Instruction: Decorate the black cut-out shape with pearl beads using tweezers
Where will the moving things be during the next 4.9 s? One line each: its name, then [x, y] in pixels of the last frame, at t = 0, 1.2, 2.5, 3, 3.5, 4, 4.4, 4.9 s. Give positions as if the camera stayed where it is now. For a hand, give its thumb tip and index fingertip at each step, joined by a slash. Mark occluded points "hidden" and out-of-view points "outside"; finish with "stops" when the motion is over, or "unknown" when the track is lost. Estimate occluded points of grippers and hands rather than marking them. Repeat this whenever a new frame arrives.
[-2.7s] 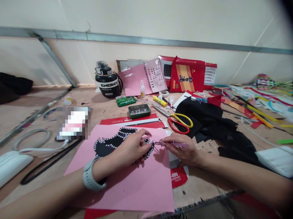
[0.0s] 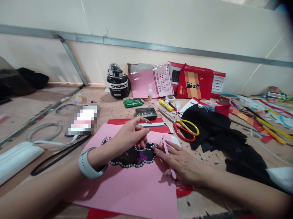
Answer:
pink tweezers: [169, 158] [192, 157] [188, 162] [187, 161] [182, 153] [178, 154] [181, 152] [180, 152]
left hand: [153, 128]/[151, 125] [155, 135]/[153, 140] [160, 145]/[166, 150] [160, 147]/[166, 151] [156, 139]/[156, 140] [157, 149]/[158, 152] stops
right hand: [166, 170]/[155, 151] [189, 163]/[175, 146] [179, 158]/[172, 157] [179, 157]/[172, 157] [179, 153]/[170, 153] [175, 155]/[167, 153] [177, 153]/[169, 151] [176, 153]/[169, 150]

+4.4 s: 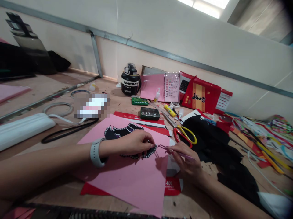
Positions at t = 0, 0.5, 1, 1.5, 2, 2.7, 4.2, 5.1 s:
pink tweezers: [177, 153] [176, 153] [175, 152] [175, 152] [173, 152] [166, 156] [157, 179] [149, 167]
left hand: [154, 146]/[154, 149] [154, 147]/[155, 149] [154, 147]/[155, 150] [154, 147]/[155, 150] [155, 147]/[155, 150] [154, 123]/[154, 124] [145, 103]/[147, 105] [106, 62]/[111, 60]
right hand: [173, 153]/[166, 149] [172, 152]/[166, 148] [171, 152]/[165, 148] [171, 152]/[166, 149] [170, 152]/[165, 149] [161, 163]/[154, 153] [155, 200]/[142, 169] [153, 188]/[136, 175]

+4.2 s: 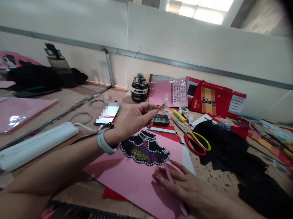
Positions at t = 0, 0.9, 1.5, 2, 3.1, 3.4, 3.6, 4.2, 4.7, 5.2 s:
pink tweezers: [173, 186] [165, 173] [167, 167] [199, 145] [179, 111] [169, 114] [170, 114] [169, 114] [172, 111] [168, 107]
left hand: [159, 111]/[160, 112] [125, 77]/[129, 76] [126, 77]/[128, 76] [146, 104]/[146, 107] [148, 121]/[145, 125] stops
right hand: [173, 208]/[158, 175] [170, 195]/[153, 180] [171, 190]/[156, 172] [195, 147]/[188, 133] [173, 108]/[171, 112] [164, 112]/[162, 114] [165, 113]/[164, 113] [165, 114]/[163, 111] [167, 110]/[165, 112] [162, 106]/[160, 109]

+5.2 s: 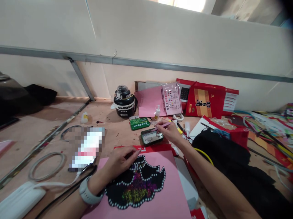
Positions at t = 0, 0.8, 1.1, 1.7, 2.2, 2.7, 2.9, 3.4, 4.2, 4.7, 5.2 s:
pink tweezers: [163, 126] [162, 129] [162, 131] [160, 131] [158, 134] [161, 132] [162, 128] [160, 131] [160, 132] stops
right hand: [156, 126]/[154, 129] [156, 127]/[156, 132] [156, 131]/[156, 133] [154, 131]/[153, 129] [153, 133]/[151, 130] [155, 131]/[152, 129] [158, 127]/[155, 125] [155, 131]/[153, 128] [155, 131]/[153, 128] [155, 132]/[152, 130] [155, 133]/[151, 132]

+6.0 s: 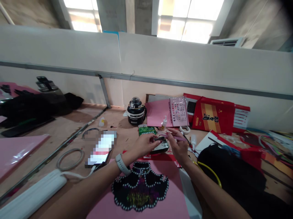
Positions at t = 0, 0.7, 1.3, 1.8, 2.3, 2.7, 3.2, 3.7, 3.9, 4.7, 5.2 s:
pink tweezers: [174, 137] [175, 136] [175, 135] [175, 133] [178, 133] [177, 159] outside outside outside outside outside
left hand: [161, 140]/[159, 142] [159, 138]/[160, 141] [161, 137]/[162, 142] [161, 138]/[163, 136] [161, 138]/[162, 141] [145, 150]/[154, 158] [143, 194]/[156, 210] [142, 206]/outside [143, 205]/outside [145, 211]/outside [145, 212]/outside
right hand: [169, 133]/[167, 129] [169, 132]/[167, 130] [170, 131]/[169, 129] [171, 129]/[171, 128] [173, 129]/[172, 128] [171, 155]/[166, 153] outside outside outside outside outside

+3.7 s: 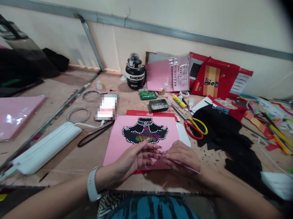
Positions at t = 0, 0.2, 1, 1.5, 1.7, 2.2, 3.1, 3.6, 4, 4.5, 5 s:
pink tweezers: [181, 163] [182, 159] [179, 159] [179, 158] [179, 158] [178, 158] [178, 157] [179, 160] [180, 158] [182, 131] [181, 131]
left hand: [147, 139]/[158, 148] [147, 139]/[158, 148] [150, 142]/[159, 150] [150, 142]/[160, 149] [149, 142]/[159, 149] [150, 143]/[159, 150] [151, 143]/[159, 150] [152, 142]/[160, 150] [150, 142]/[159, 151] [151, 143]/[159, 151] [156, 139]/[160, 143]
right hand: [167, 160]/[164, 156] [169, 157]/[165, 154] [166, 157]/[163, 154] [166, 157]/[163, 154] [167, 156]/[163, 154] [167, 156]/[163, 154] [167, 156]/[163, 155] [168, 158]/[164, 155] [169, 155]/[166, 154] [174, 128]/[171, 128] [173, 129]/[172, 127]

